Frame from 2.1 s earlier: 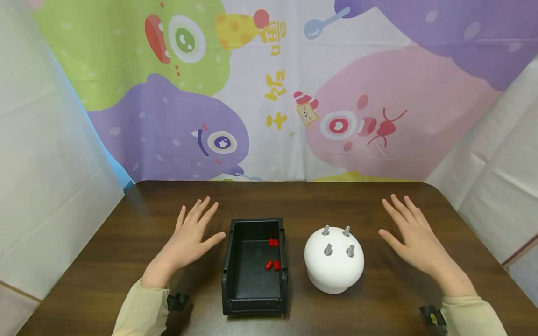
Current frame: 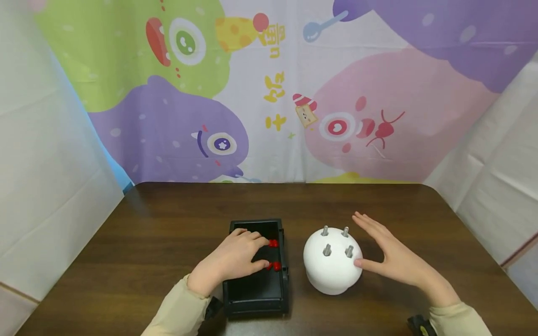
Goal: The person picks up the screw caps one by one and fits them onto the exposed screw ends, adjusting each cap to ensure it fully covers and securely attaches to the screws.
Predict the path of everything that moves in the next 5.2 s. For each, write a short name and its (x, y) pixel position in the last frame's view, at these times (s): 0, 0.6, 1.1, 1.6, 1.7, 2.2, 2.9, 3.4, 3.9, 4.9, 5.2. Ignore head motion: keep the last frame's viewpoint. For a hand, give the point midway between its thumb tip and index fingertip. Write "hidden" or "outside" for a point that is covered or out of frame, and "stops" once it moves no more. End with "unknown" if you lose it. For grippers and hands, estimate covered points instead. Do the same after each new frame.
red screw cap: (271, 266) (271, 266) (271, 266) (271, 266) (271, 266) hidden hidden hidden hidden (289, 235) (298, 232)
left hand: (266, 250) (268, 263) (266, 266) (262, 260) (264, 259) (267, 259) (264, 255) (262, 253) (266, 247) (284, 235) (294, 232)
right hand: (347, 236) (345, 238) (345, 238) (342, 243) stops

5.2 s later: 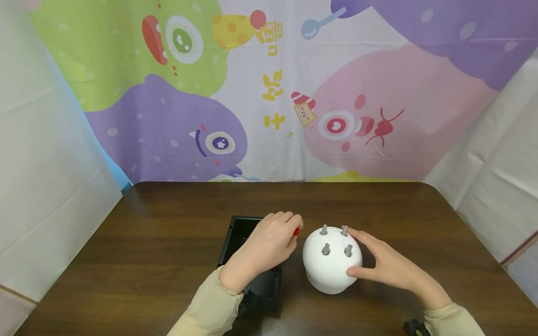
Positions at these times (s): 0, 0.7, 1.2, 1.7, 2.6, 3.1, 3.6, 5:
red screw cap: (297, 231) (306, 227) (315, 226) (319, 225) (324, 222) stops
left hand: (292, 232) (303, 227) (310, 223) (315, 223) (320, 220) stops

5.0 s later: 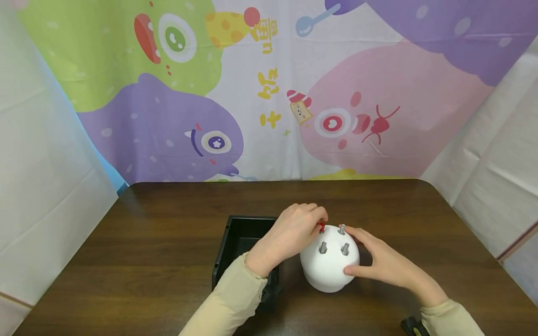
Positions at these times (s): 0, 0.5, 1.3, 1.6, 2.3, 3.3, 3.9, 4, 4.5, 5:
left hand: (318, 221) (314, 220) (293, 215) (284, 216) (268, 222) (266, 242) (262, 253) (261, 255) (263, 263) (265, 267)

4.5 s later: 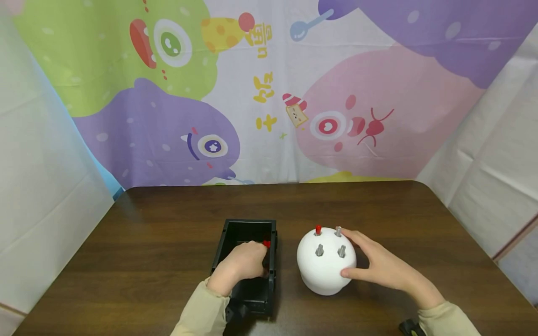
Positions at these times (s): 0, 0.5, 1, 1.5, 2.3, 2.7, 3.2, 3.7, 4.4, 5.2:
red screw cap: hidden hidden hidden hidden hidden hidden (259, 256) (261, 250) (268, 238) (294, 224)
left hand: (260, 266) (262, 270) (259, 266) (258, 263) (257, 265) (259, 258) (257, 254) (261, 248) (268, 236) (290, 222)

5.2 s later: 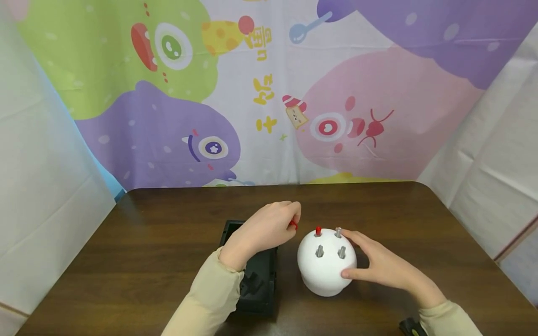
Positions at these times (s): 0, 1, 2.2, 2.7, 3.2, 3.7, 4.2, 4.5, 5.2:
red screw cap: (293, 225) (327, 220) (340, 226) (341, 226) (340, 228) stops
left hand: (290, 223) (323, 219) (334, 223) (335, 222) (335, 224) (335, 226) (335, 223) (328, 223) (298, 221)

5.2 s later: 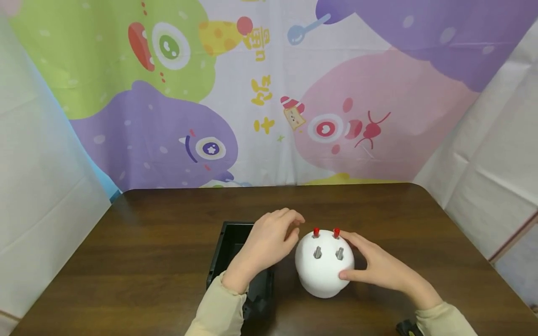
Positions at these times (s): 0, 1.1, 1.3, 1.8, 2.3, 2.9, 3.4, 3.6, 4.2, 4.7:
left hand: (296, 222) (265, 234) (265, 236) (267, 238) (264, 248) (264, 246) (261, 243) (260, 241) (266, 233) (273, 231)

